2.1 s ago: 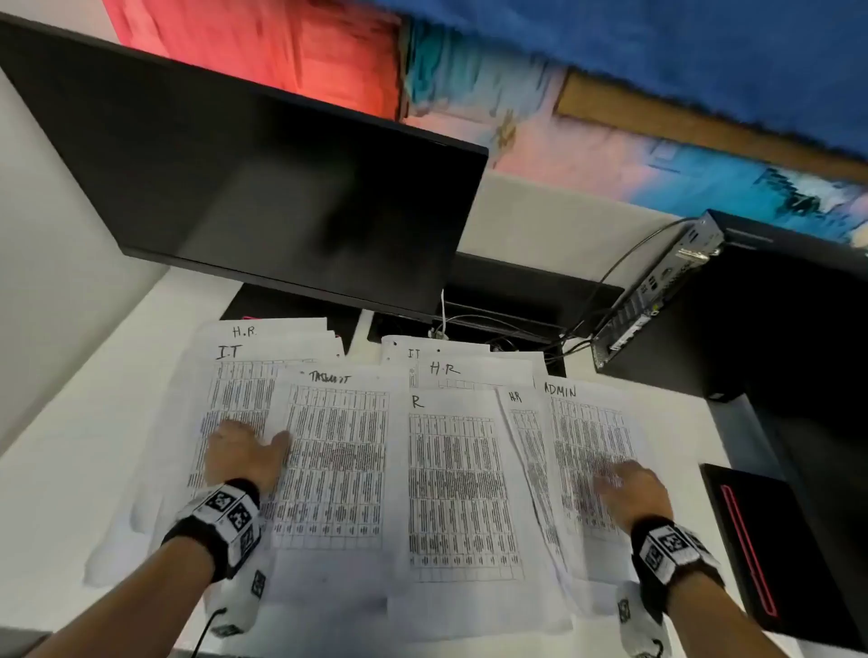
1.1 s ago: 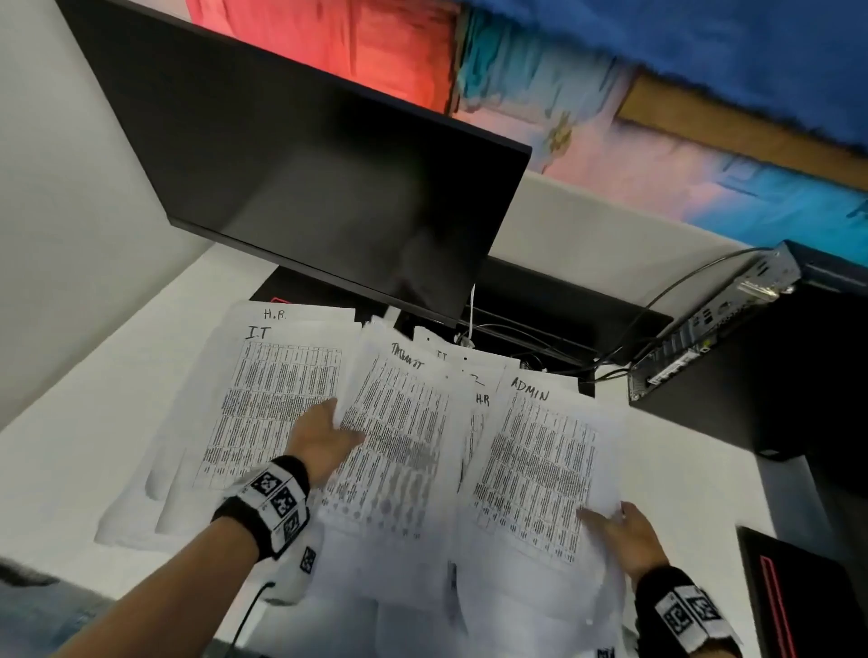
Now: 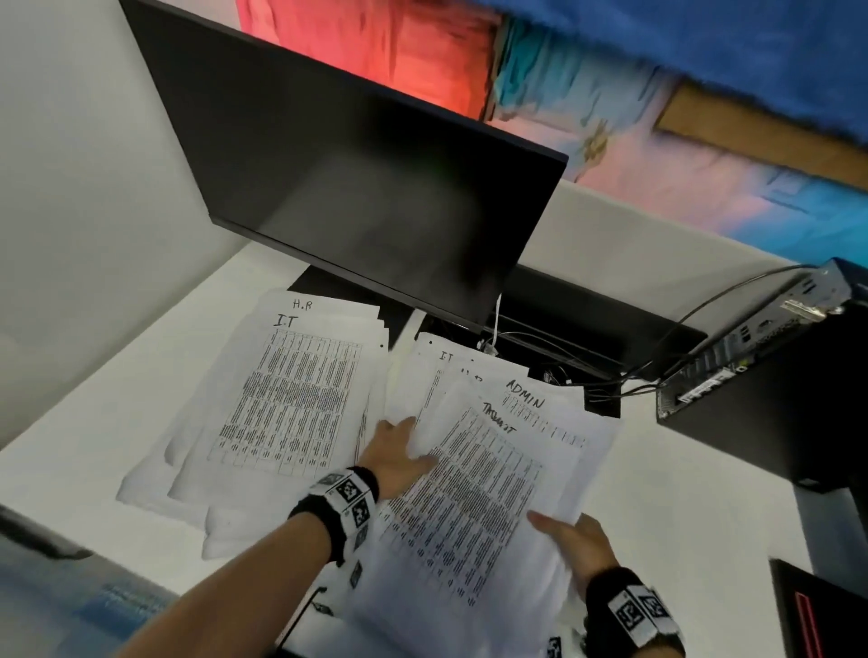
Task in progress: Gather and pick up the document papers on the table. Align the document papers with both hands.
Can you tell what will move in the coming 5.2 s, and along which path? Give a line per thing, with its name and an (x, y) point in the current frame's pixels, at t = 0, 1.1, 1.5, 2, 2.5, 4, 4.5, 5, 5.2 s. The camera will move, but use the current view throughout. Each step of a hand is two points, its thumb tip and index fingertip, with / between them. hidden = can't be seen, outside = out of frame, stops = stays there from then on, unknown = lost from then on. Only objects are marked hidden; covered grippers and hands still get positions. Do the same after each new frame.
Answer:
stack of printed document papers: (461, 502) (408, 490) (380, 384) (402, 469) (411, 343) (403, 324) (416, 336) (419, 348) (419, 363)
left hand: (437, 456)/(410, 417) (185, 349)/(180, 337) (294, 376)/(293, 352) (357, 434)/(325, 406) (342, 336)/(337, 302) (237, 277)/(271, 274) (313, 319)/(302, 297) (328, 321)/(318, 305) (340, 330)/(330, 317)
right hand: (524, 511)/(558, 514) (483, 505)/(515, 500) (469, 494)/(499, 496) (443, 481)/(472, 476) (453, 389)/(466, 358) (491, 375)/(499, 353) (498, 384)/(515, 360) (489, 384)/(508, 367) (478, 392)/(497, 376)

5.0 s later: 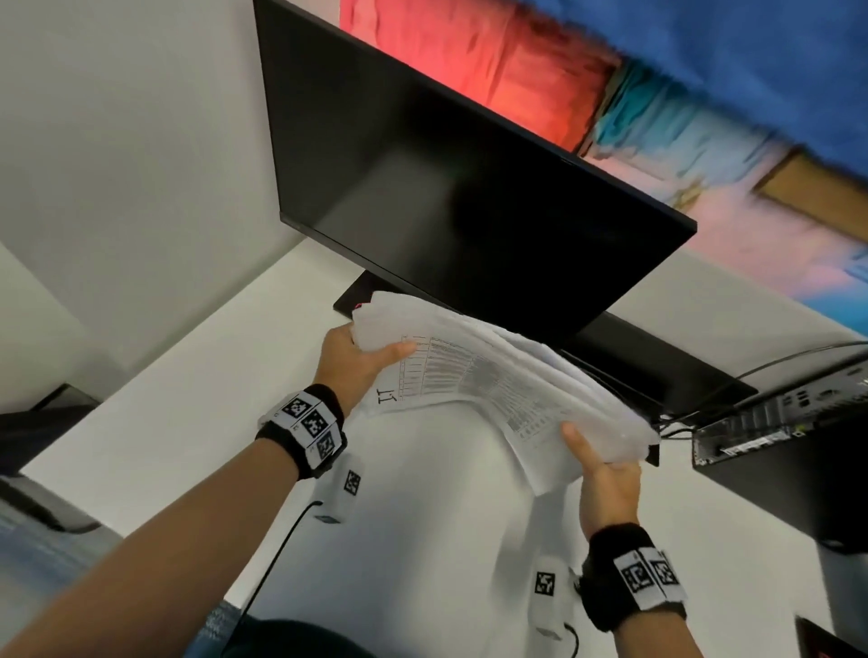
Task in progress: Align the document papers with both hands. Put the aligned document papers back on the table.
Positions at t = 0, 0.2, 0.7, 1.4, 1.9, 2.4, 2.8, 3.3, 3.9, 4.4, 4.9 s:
stack of printed document papers: (499, 384) (494, 397) (488, 400) (495, 406) (504, 397) (497, 395) (500, 394) (512, 393) (515, 393) (517, 387) (500, 369)
left hand: (411, 346)/(398, 327) (417, 354)/(407, 339) (428, 382)/(416, 362) (416, 294)/(408, 324) (445, 335)/(431, 326) (415, 288)/(416, 304) (426, 285)/(425, 306) (449, 351)/(437, 328) (439, 363)/(420, 330) (448, 341)/(446, 325) (470, 279)/(449, 268)
right hand: (567, 429)/(583, 411) (552, 433)/(569, 418) (550, 466)/(562, 450) (573, 450)/(641, 403) (564, 442)/(580, 419) (612, 405)/(612, 399) (626, 397)/(610, 397) (579, 446)/(584, 424) (573, 446)/(593, 424) (586, 429)/(627, 407) (558, 398)/(548, 390)

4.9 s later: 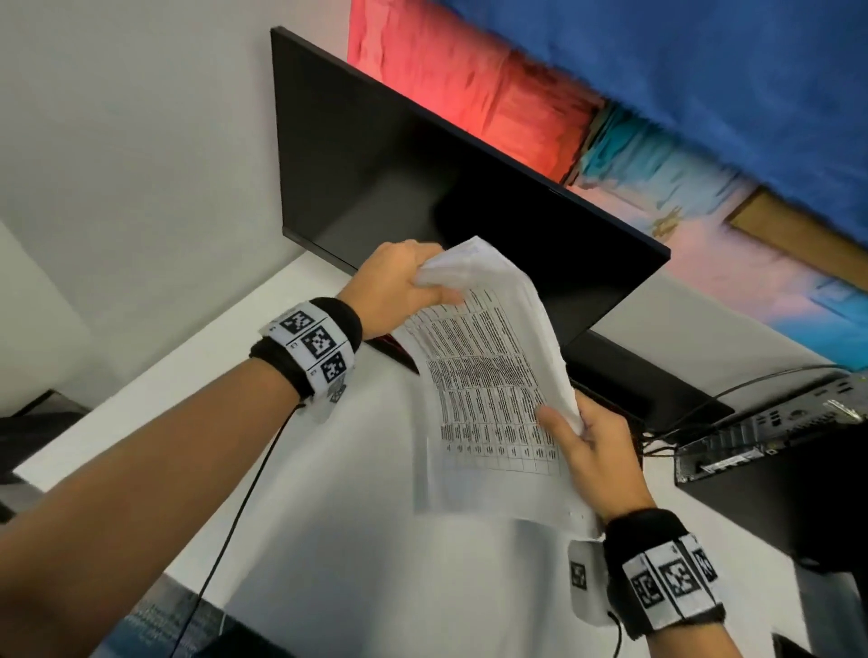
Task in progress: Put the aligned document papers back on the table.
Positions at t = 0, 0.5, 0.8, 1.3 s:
stack of printed document papers: (491, 380) (394, 398) (283, 427) (257, 407)
left hand: (464, 295)/(446, 284) (330, 393)/(333, 384) (233, 398)/(229, 401) (194, 371)/(184, 362)
right hand: (545, 409)/(535, 402) (437, 436)/(435, 418) (411, 468)/(432, 453) (483, 545)/(518, 532)

